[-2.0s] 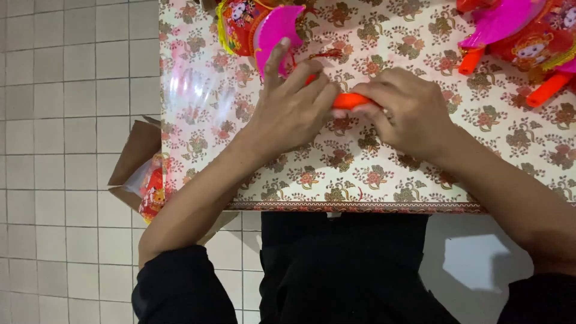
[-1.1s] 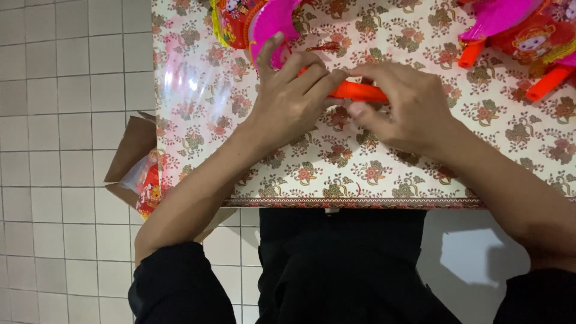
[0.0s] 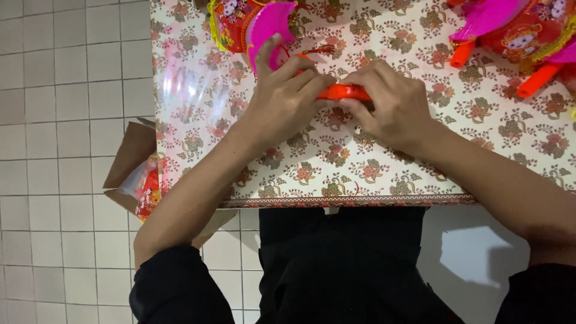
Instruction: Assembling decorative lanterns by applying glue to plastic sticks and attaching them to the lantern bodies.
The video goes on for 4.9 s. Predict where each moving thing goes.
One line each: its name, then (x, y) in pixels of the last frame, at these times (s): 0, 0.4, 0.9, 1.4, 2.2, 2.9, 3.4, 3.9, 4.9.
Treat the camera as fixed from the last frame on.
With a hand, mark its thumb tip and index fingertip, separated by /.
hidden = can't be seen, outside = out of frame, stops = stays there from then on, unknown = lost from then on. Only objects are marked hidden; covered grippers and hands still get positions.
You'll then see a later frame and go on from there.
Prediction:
orange plastic handle stick: (353, 92) (348, 91) (347, 93) (340, 86) (329, 72) (374, 53) (330, 92) (321, 80) (331, 64)
pair of blue and white batteries: hidden hidden hidden hidden hidden (353, 41) (336, 99) (326, 158) (299, 112)
left hand: (341, 96)/(330, 84) (344, 98)/(338, 80) (330, 83)/(330, 77) (328, 84)/(323, 73) (319, 72)/(315, 59) (313, 71)/(306, 56) (326, 96)/(330, 73) (320, 75)/(325, 61) (330, 74)/(309, 38)
right hand: (337, 99)/(348, 80) (344, 88)/(346, 72) (338, 92)/(345, 77) (330, 85)/(339, 70) (313, 86)/(330, 61) (355, 47)/(363, 45) (332, 101)/(330, 108) (331, 171)/(333, 175) (356, 62)/(359, 59)

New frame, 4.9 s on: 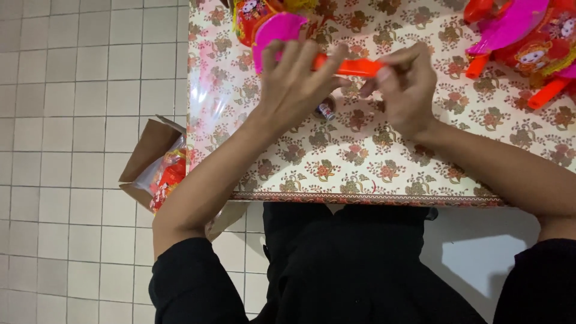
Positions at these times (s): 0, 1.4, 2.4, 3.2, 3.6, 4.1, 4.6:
orange plastic handle stick: (358, 67) (328, 38) (371, 65) (367, 75) (372, 72) (366, 75) (367, 74)
left hand: (356, 77)/(341, 43) (322, 52)/(315, 40) (345, 78)/(336, 59) (345, 82)/(333, 72) (341, 76)/(344, 60) (334, 70)/(338, 55) (336, 75)/(337, 63)
right hand: (382, 67)/(384, 64) (339, 108)/(325, 104) (372, 65)/(374, 54) (368, 80)/(364, 59) (382, 71)/(375, 68) (359, 80)/(368, 64) (359, 81)/(360, 64)

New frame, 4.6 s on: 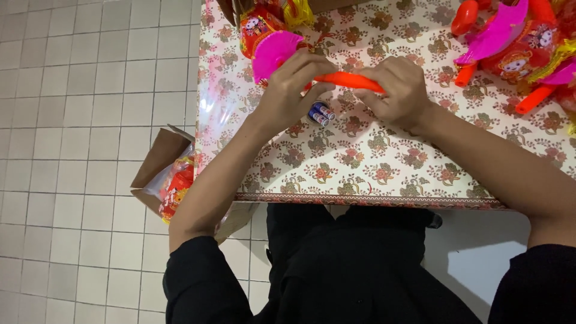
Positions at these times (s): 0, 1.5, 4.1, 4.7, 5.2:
red lantern with pink top and yellow tassel: (268, 43) (288, 50) hidden outside outside
orange plastic handle stick: (362, 82) (390, 54) hidden hidden hidden
left hand: (333, 83)/(334, 73) (271, 67)/(291, 19) outside outside (270, 12)/outside
right hand: (355, 89)/(356, 74) (400, 47)/(383, 71) unknown

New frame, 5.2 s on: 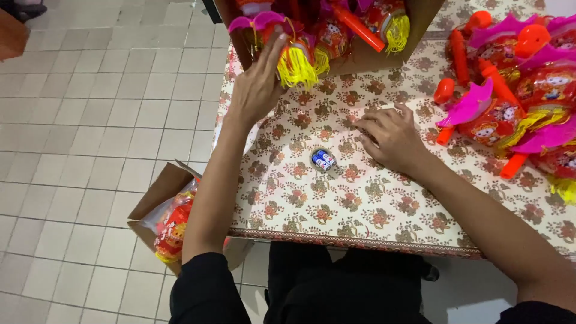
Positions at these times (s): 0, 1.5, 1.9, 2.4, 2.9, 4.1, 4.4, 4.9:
red lantern with pink top and yellow tassel: (268, 25) (299, 54) (303, 59) (292, 95) (287, 93) stops
orange plastic handle stick: hidden (363, 131) (415, 112) (394, 122) (380, 134) (375, 143) stops
left hand: (274, 79)/(282, 38) (263, 66)/(283, 53) (278, 55)/(294, 57) (274, 77)/(259, 96) (332, 124)/(337, 100) (360, 144)/(357, 133) (366, 149)/(360, 136) (365, 149)/(359, 135)
right hand: (361, 138)/(354, 121) (352, 151)/(371, 99) (402, 117)/(419, 99) (394, 122)/(402, 120) (385, 135)/(386, 131) (370, 150)/(373, 135) stops

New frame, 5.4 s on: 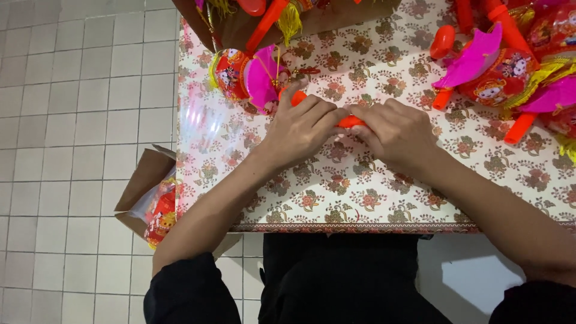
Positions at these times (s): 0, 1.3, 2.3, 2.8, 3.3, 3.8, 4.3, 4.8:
pair of blue and white batteries: (305, 144) (305, 144) (344, 123) (365, 112) (356, 121) (365, 127) (346, 121) (345, 90)
orange plastic handle stick: (358, 121) (371, 108) (322, 105) (326, 98) (335, 108) (345, 122) (349, 123) (358, 103)
left hand: (350, 128)/(343, 112) (331, 105)/(325, 94) (326, 117)/(330, 96) (323, 105)/(336, 83) (336, 115)/(348, 98) (345, 128)/(356, 112) (340, 129)/(353, 110) (312, 115)/(316, 103)
right hand: (350, 129)/(353, 111) (364, 112)/(368, 97) (321, 150)/(315, 146) (380, 115)/(383, 99) (366, 124)/(367, 106) (366, 138)/(376, 130) (345, 133)/(348, 113) (355, 117)/(356, 102)

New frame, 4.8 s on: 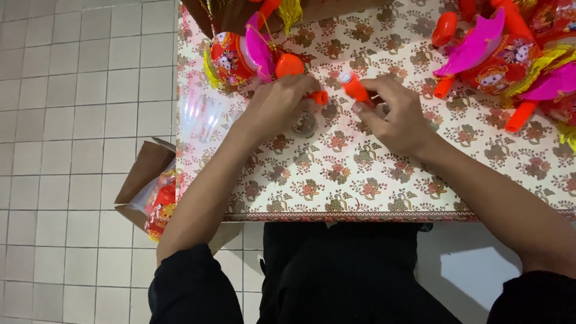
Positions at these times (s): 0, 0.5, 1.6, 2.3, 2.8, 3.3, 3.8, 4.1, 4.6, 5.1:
orange plastic handle stick: (359, 92) (357, 85) (373, 99) (366, 106) (362, 112) (360, 104) (360, 107) (358, 106) (357, 112) (356, 115)
left hand: (313, 104)/(317, 93) (322, 92)/(323, 79) (337, 106)/(340, 89) (342, 111)/(345, 100) (344, 110)/(345, 101) (338, 99)/(339, 93) (344, 105)/(343, 97) (344, 110)/(343, 98) (345, 113)/(339, 103) (339, 110)/(341, 96)
right hand: (356, 106)/(357, 91) (371, 92)/(366, 74) (365, 106)/(365, 91) (372, 95)/(365, 94) (365, 103)/(359, 110) (369, 102)/(360, 97) (368, 104)/(373, 112) (364, 106)/(366, 106) (356, 114)/(357, 108) (360, 114)/(351, 117)

